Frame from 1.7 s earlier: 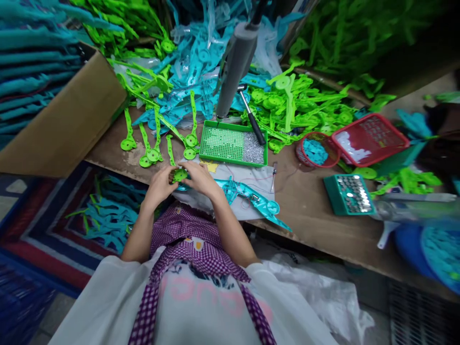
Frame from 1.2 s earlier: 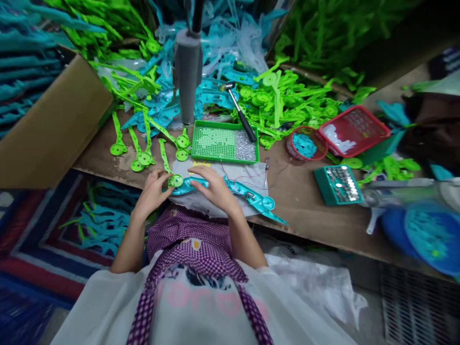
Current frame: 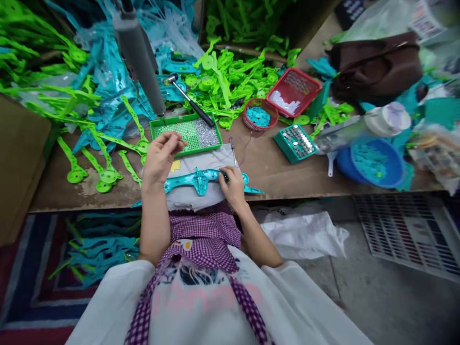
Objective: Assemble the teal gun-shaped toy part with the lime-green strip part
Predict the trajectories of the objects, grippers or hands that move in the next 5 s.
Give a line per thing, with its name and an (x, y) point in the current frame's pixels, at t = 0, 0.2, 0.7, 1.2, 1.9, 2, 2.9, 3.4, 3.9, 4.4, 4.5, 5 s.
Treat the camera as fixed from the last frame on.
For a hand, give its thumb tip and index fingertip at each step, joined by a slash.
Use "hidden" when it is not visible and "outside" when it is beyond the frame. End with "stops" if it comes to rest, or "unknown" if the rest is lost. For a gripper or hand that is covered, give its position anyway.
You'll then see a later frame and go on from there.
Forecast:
lime-green strip with round end: (134, 174) (134, 174) (134, 174) (121, 183) (126, 186) (123, 183) (135, 185) (142, 184) (142, 183) (141, 183) (141, 183) (137, 183)
left hand: (177, 135)/(178, 140) (137, 153)/(136, 157) (120, 177)/(116, 175) (145, 195)/(148, 200) (132, 194)/(130, 188) (132, 188)/(133, 186) (136, 183)/(135, 177) (143, 186)/(145, 181) (143, 186)/(145, 182) (143, 186)/(146, 182) (143, 186)/(145, 182) (145, 186)/(129, 175)
right hand: (220, 174)/(218, 171) (221, 175)/(217, 172) (224, 177)/(219, 174) (122, 195)/(123, 196) (125, 188)/(138, 188) (124, 186)/(137, 188) (130, 169)/(131, 172) (134, 168)/(138, 169) (135, 169)/(138, 170) (134, 168)/(136, 167) (135, 168)/(139, 168) (131, 175)/(133, 175)

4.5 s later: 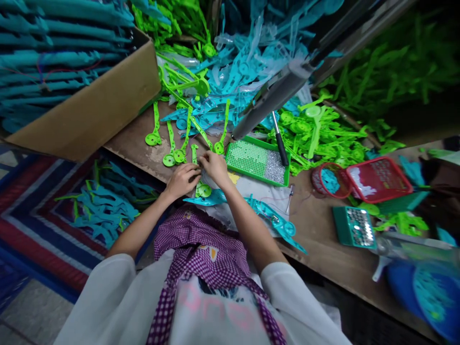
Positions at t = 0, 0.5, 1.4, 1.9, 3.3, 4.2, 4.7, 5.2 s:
left hand: (199, 176)/(201, 174) (198, 176)/(193, 160) (197, 176)/(195, 160) (195, 175)/(195, 157) (191, 165)/(195, 160) stops
right hand: (200, 157)/(200, 158) (195, 161)/(193, 161) (196, 170)/(198, 171) (196, 170)/(192, 170) (198, 176)/(201, 178) (198, 174)/(203, 176) (200, 176)/(204, 179) (200, 178)/(204, 179)

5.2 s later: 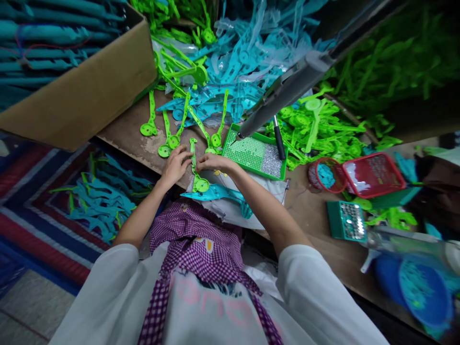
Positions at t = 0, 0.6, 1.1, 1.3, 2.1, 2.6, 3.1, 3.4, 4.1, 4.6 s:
left hand: (190, 160)/(193, 154) (189, 160)/(193, 155) (189, 164)/(197, 161) (190, 164)/(196, 162) (188, 161)/(189, 159) (191, 158)/(192, 154) (193, 158)/(192, 157) (193, 160)/(192, 158) (194, 162)/(195, 159) (196, 167)/(194, 168)
right hand: (196, 170)/(200, 172) (197, 172)/(199, 171) (195, 170)/(199, 170) (195, 168)/(199, 171) (195, 168)/(195, 169) (196, 169)/(193, 157) (195, 168)/(194, 162) (197, 169)/(198, 170) (201, 183)/(198, 182) (202, 187)/(199, 184)

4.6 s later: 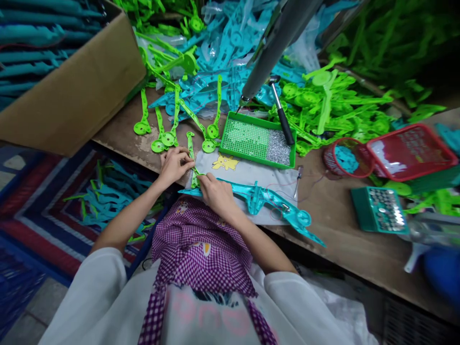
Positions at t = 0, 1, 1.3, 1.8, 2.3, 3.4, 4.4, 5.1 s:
left hand: (194, 163)/(192, 164) (193, 163)/(192, 163) (194, 162)/(192, 162) (194, 163)/(192, 163) (195, 161)/(193, 159) (210, 185)/(215, 184) (212, 187)/(214, 188) (211, 187)/(214, 188)
right hand: (201, 183)/(198, 180) (206, 183)/(202, 181) (211, 184)/(202, 177) (208, 185)/(202, 181) (219, 195)/(207, 182) (220, 191)/(213, 185) (241, 185)/(239, 188) (240, 185)/(241, 192)

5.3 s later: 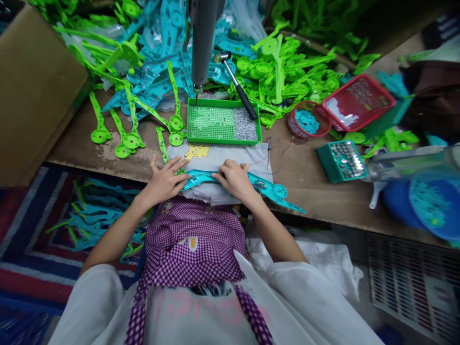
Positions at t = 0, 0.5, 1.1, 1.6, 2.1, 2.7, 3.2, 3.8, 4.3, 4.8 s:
left hand: (187, 181)/(192, 181) (186, 181)/(191, 181) (175, 181)/(178, 170) (142, 189)/(143, 182) (161, 151)/(163, 150) (165, 153)/(168, 149) (162, 151)/(167, 150) (166, 159)/(169, 155) (167, 161)/(168, 161) (160, 156)/(165, 151)
right hand: (214, 174)/(219, 178) (212, 173)/(217, 180) (211, 178)/(207, 176) (183, 177)/(180, 170) (182, 178)/(181, 173) (181, 178)/(181, 173) (181, 178)/(180, 172) (178, 173)/(174, 165) (179, 168)/(169, 161) (181, 165)/(173, 159)

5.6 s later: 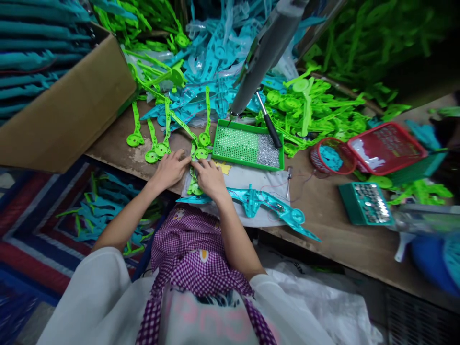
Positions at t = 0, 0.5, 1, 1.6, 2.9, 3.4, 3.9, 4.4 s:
translucent white plastic blade: hidden hidden hidden hidden (147, 92) (130, 164) (74, 124) (169, 158)
left hand: (187, 166)/(192, 160) (183, 162)/(190, 156) (182, 161)/(189, 156) (174, 164)/(178, 158) (143, 96)/(138, 94) (137, 181)/(127, 183) (101, 162)/(113, 158) (166, 179)/(168, 182)
right hand: (198, 171)/(189, 164) (204, 175)/(192, 162) (225, 180)/(217, 168) (244, 154)/(238, 151) (230, 202)/(221, 198) (205, 174)/(201, 173) (194, 161)/(196, 160) (192, 161)/(191, 161)

